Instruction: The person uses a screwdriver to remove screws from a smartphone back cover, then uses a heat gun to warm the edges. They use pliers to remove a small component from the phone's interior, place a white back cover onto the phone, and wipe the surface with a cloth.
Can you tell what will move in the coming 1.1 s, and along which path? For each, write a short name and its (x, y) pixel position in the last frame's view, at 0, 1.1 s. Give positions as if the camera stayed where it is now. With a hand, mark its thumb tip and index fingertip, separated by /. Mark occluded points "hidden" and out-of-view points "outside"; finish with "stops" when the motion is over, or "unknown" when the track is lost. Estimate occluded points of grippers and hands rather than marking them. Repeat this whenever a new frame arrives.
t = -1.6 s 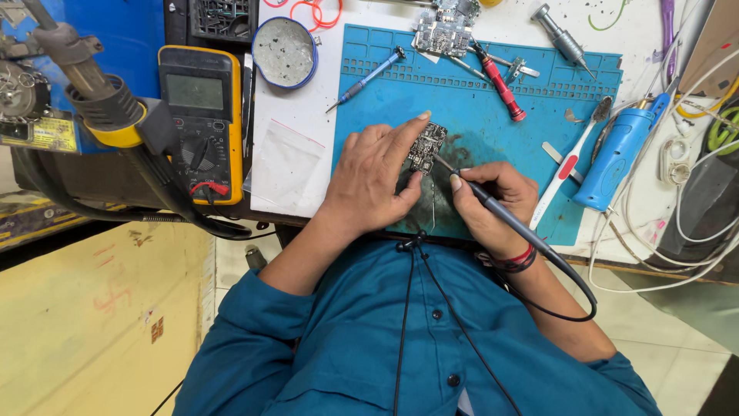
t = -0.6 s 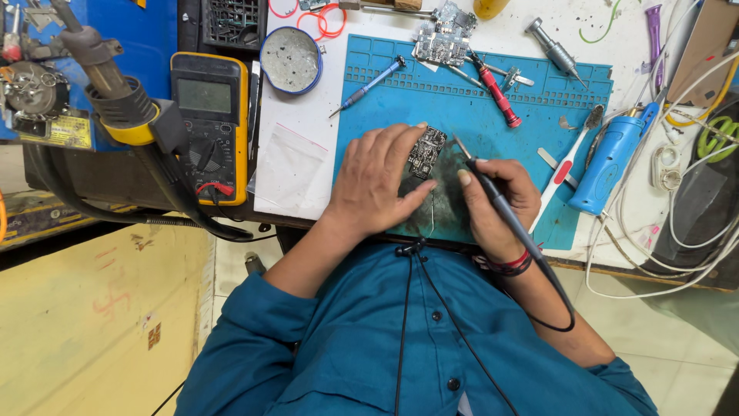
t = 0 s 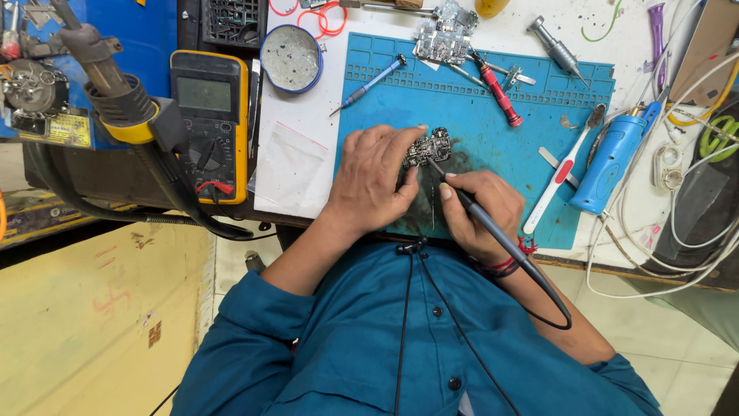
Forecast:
left hand: (414, 171)/(423, 127) (392, 153)/(343, 115)

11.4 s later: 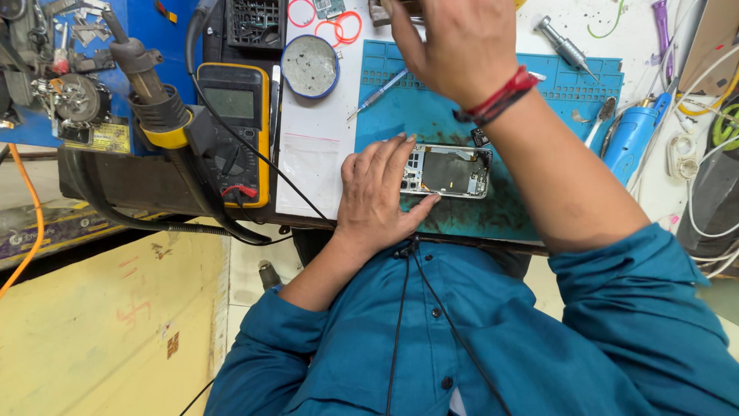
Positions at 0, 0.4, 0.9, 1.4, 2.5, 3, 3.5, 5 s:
open silver phone chassis: (446, 171) (443, 171) (443, 171) (442, 171) (443, 171) (439, 170) (432, 169) (390, 182)
black smartphone with working screen: hidden hidden hidden hidden hidden hidden outside (310, 190)
left hand: (433, 198)/(408, 138) (433, 199)/(407, 139) (434, 199)/(408, 138) (433, 198)/(408, 139) (433, 198)/(408, 139) (433, 199)/(408, 138) (433, 196)/(407, 135) (406, 263)/(382, 256)
right hand: (401, 12)/(411, 5) (395, 68)/(401, 36) (390, 55)/(398, 4) (381, 55)/(382, 15) unknown

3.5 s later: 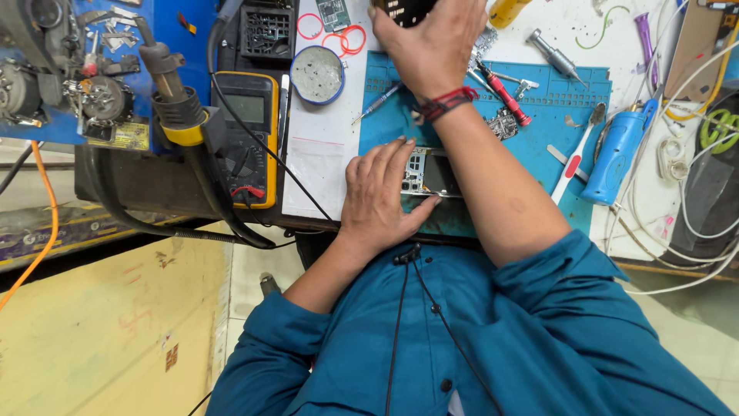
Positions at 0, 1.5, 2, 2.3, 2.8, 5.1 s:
open silver phone chassis: (432, 172) (461, 171) stops
black smartphone with working screen: (406, 9) (315, 189) (317, 194) (317, 195) (311, 170) outside
left hand: (434, 199)/(408, 140) (408, 260)/(385, 252) (340, 275)/(277, 206) (231, 335)/(209, 208) (369, 225)/(366, 207) (415, 207)/(410, 202)
right hand: (378, 11)/outside (378, 222)/(324, 151) (377, 224)/(323, 154) (380, 225)/(327, 156) (374, 213)/(331, 133) unknown

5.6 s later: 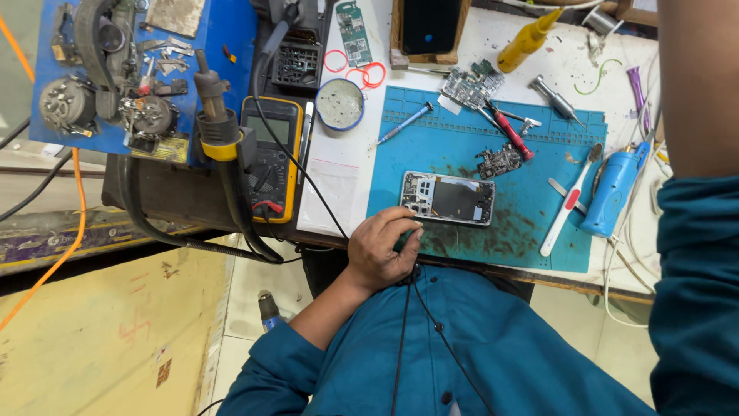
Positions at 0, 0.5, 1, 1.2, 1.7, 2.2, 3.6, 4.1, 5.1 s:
grey phone back cover: hidden (495, 77) (414, 183) (417, 172) (425, 173) (433, 182) (435, 184) (435, 184) (440, 202)
blue rotary glue remover tool: (611, 193) (611, 193) (608, 186) (629, 192) (540, 264) (476, 225) (472, 231) (469, 235) (499, 222)
left hand: (419, 231)/(415, 225) (421, 224)/(397, 156) (390, 181)/(425, 129) (360, 161)/(437, 126) (383, 144)/(451, 136) (394, 166)/(443, 139) (404, 170)/(443, 142) (403, 169)/(442, 145) (395, 166)/(455, 152)

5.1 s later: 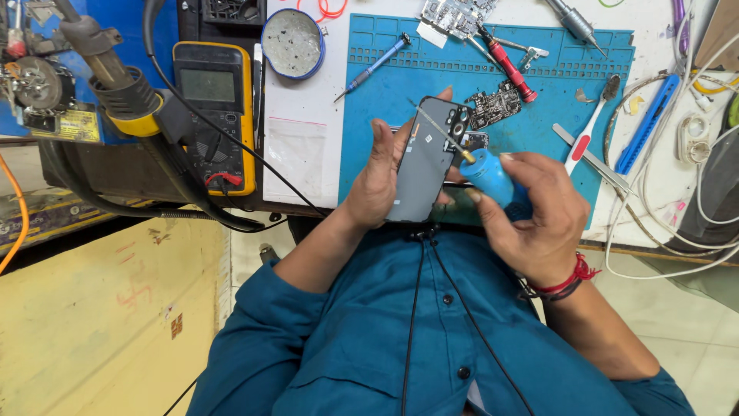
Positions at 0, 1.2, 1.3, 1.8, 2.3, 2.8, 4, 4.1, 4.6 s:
grey phone back cover: (426, 159) (423, 177) (423, 177) (424, 177) (418, 170) (427, 170) (426, 162) (426, 161) (422, 146)
blue rotary glue remover tool: (494, 180) (503, 182) (504, 182) (500, 186) (489, 198) (493, 200) (489, 209) (489, 209) (485, 215)
left hand: (370, 122)/(446, 95) (364, 119)/(457, 107) (364, 119)/(457, 107) (367, 117)/(457, 105) (349, 115)/(454, 112) (398, 114)/(466, 126) (392, 105)/(465, 116) (390, 102)/(464, 115) (381, 87)/(457, 97)
right hand: (482, 193)/(509, 160) (492, 194)/(517, 165) (492, 194)/(517, 165) (488, 196)/(508, 170) (482, 205)/(496, 182) (491, 206)/(501, 183) (486, 217)/(495, 196) (486, 217)/(493, 197) (486, 223)/(489, 202)

